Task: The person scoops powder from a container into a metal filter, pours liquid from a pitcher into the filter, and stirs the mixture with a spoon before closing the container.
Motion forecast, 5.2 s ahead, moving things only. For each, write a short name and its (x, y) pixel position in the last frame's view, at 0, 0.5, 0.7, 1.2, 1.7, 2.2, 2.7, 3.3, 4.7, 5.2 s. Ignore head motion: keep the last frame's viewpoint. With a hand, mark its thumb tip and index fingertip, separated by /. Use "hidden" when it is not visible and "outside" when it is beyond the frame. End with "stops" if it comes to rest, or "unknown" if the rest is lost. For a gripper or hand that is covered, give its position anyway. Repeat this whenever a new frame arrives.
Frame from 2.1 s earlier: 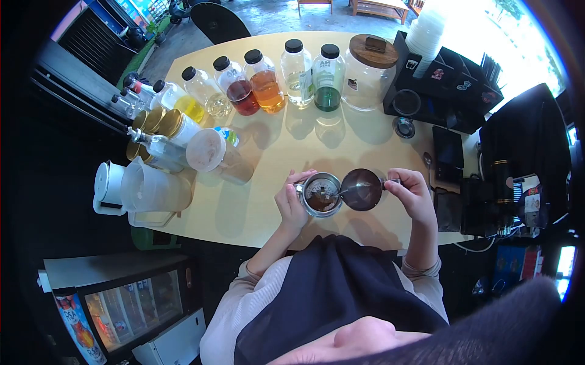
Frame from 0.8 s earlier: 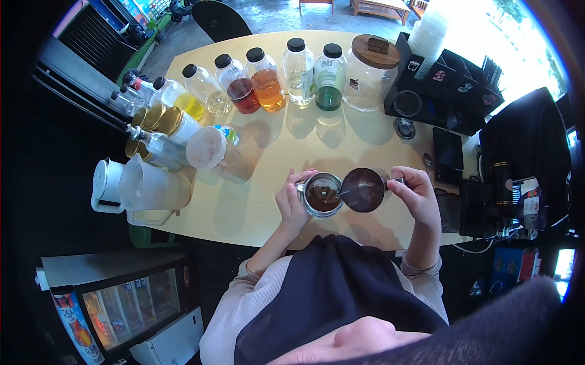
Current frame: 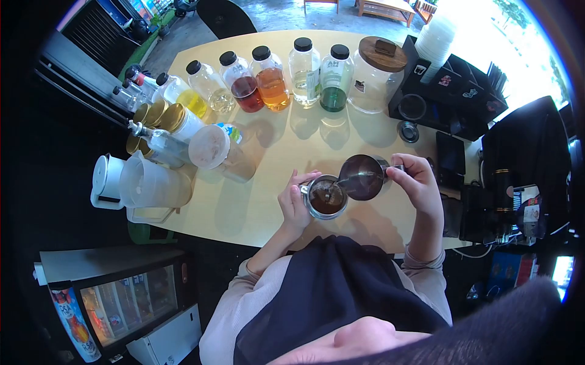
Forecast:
small stainless steel pitcher: (364, 177) (361, 186) (366, 191) (376, 183) (364, 171) (364, 186) (375, 181) (362, 176) (376, 180) (370, 173)
right hand: (386, 168)/(402, 179) (384, 176)/(399, 185) (389, 181)/(404, 189) (398, 174)/(410, 183) (386, 161)/(401, 171) (387, 174)/(403, 183) (396, 171)/(409, 181) (382, 164)/(394, 174) (397, 169)/(408, 179) (393, 161)/(406, 171)

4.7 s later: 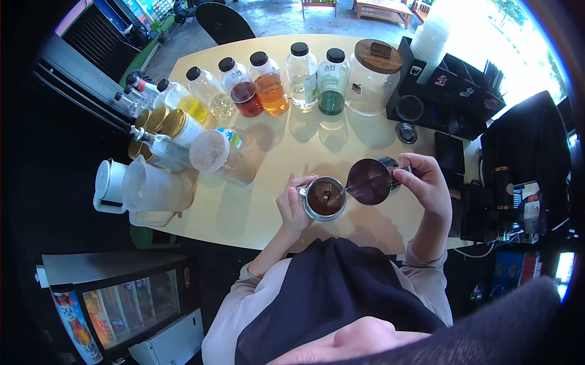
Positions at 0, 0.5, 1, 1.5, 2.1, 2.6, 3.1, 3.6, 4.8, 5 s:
small stainless steel pitcher: (372, 181) (366, 174) (358, 174) (361, 182) (366, 175) (355, 172) (361, 182) (364, 175) (353, 180) (354, 181)
right hand: (393, 169)/(405, 179) (388, 162)/(402, 171) (379, 160)/(394, 169) (381, 169)/(395, 176) (387, 161)/(401, 171) (375, 159)/(390, 167) (383, 170)/(396, 177) (385, 161)/(398, 169) (371, 168)/(387, 173) (373, 168)/(386, 176)

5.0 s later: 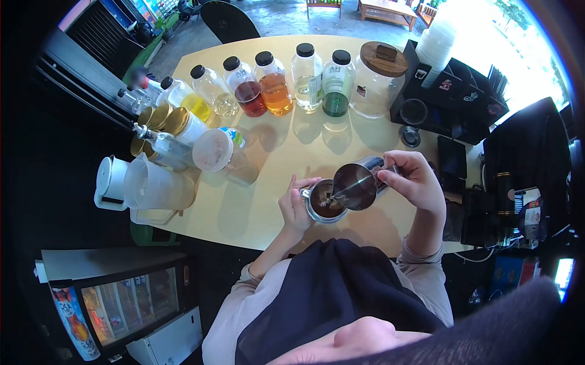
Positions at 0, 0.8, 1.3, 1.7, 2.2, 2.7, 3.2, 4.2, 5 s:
small stainless steel pitcher: (358, 184) (365, 180) (366, 178) (364, 179) (365, 177) (372, 179) (379, 182) (369, 193) (370, 193)
right hand: (378, 172)/(390, 179) (386, 168)/(397, 176) (385, 166)/(396, 174) (384, 166)/(398, 174) (383, 170)/(388, 179) (390, 176)/(391, 182) (401, 179)/(403, 188) (390, 186)/(400, 199) (388, 189)/(395, 200)

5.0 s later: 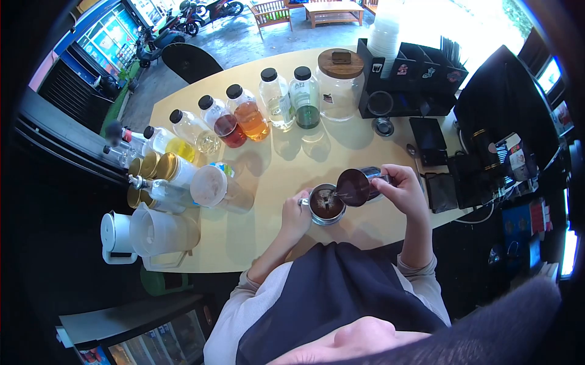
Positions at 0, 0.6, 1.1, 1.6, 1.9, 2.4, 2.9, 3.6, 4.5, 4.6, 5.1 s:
small stainless steel pitcher: (357, 186) (359, 187) (358, 186) (353, 185) (351, 186) (361, 191) (366, 183) (352, 175) (365, 189) (367, 188) (371, 181)
right hand: (373, 178)/(381, 186) (373, 179)/(383, 187) (371, 177)/(380, 184) (366, 175)/(376, 181) (364, 177)/(376, 181) (376, 182)/(387, 186) (380, 174)/(391, 179) (365, 165)/(379, 170) (379, 180)/(391, 182) (380, 180)/(393, 182) (384, 172)/(396, 177)

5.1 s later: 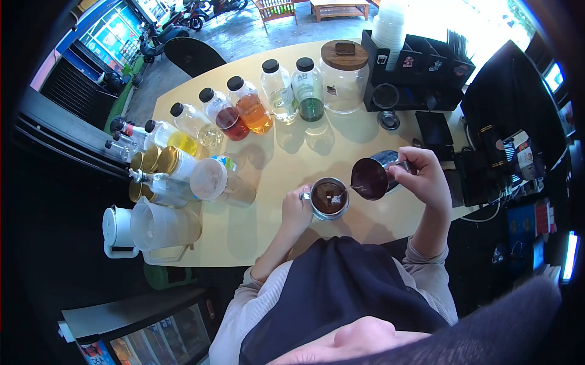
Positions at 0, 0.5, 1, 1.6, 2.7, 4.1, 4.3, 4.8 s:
long metal spoon: (417, 143) (417, 143) (417, 143) (417, 143) (424, 165) (359, 162) (352, 152) (340, 165)
right hand: (389, 166)/(401, 172) (382, 159)/(397, 164) (382, 160)/(392, 164) (387, 163)/(385, 164) (423, 168)/(426, 170) (383, 192)/(380, 194) (375, 188)/(369, 185) (354, 211)/(352, 201)

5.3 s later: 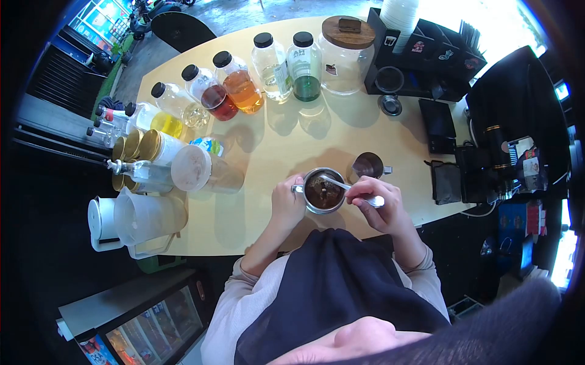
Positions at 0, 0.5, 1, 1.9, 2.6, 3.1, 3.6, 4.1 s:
long metal spoon: (351, 189) (360, 190) (356, 189) (350, 189) (348, 181) (348, 171) (339, 178) (341, 178)
right hand: (349, 198)/(348, 189) (371, 196)/(368, 189) (353, 196)/(358, 187) (347, 198)/(354, 191) (360, 180)/(354, 177) (358, 169)/(353, 171) (340, 179)/(341, 176) (332, 180)/(338, 174)

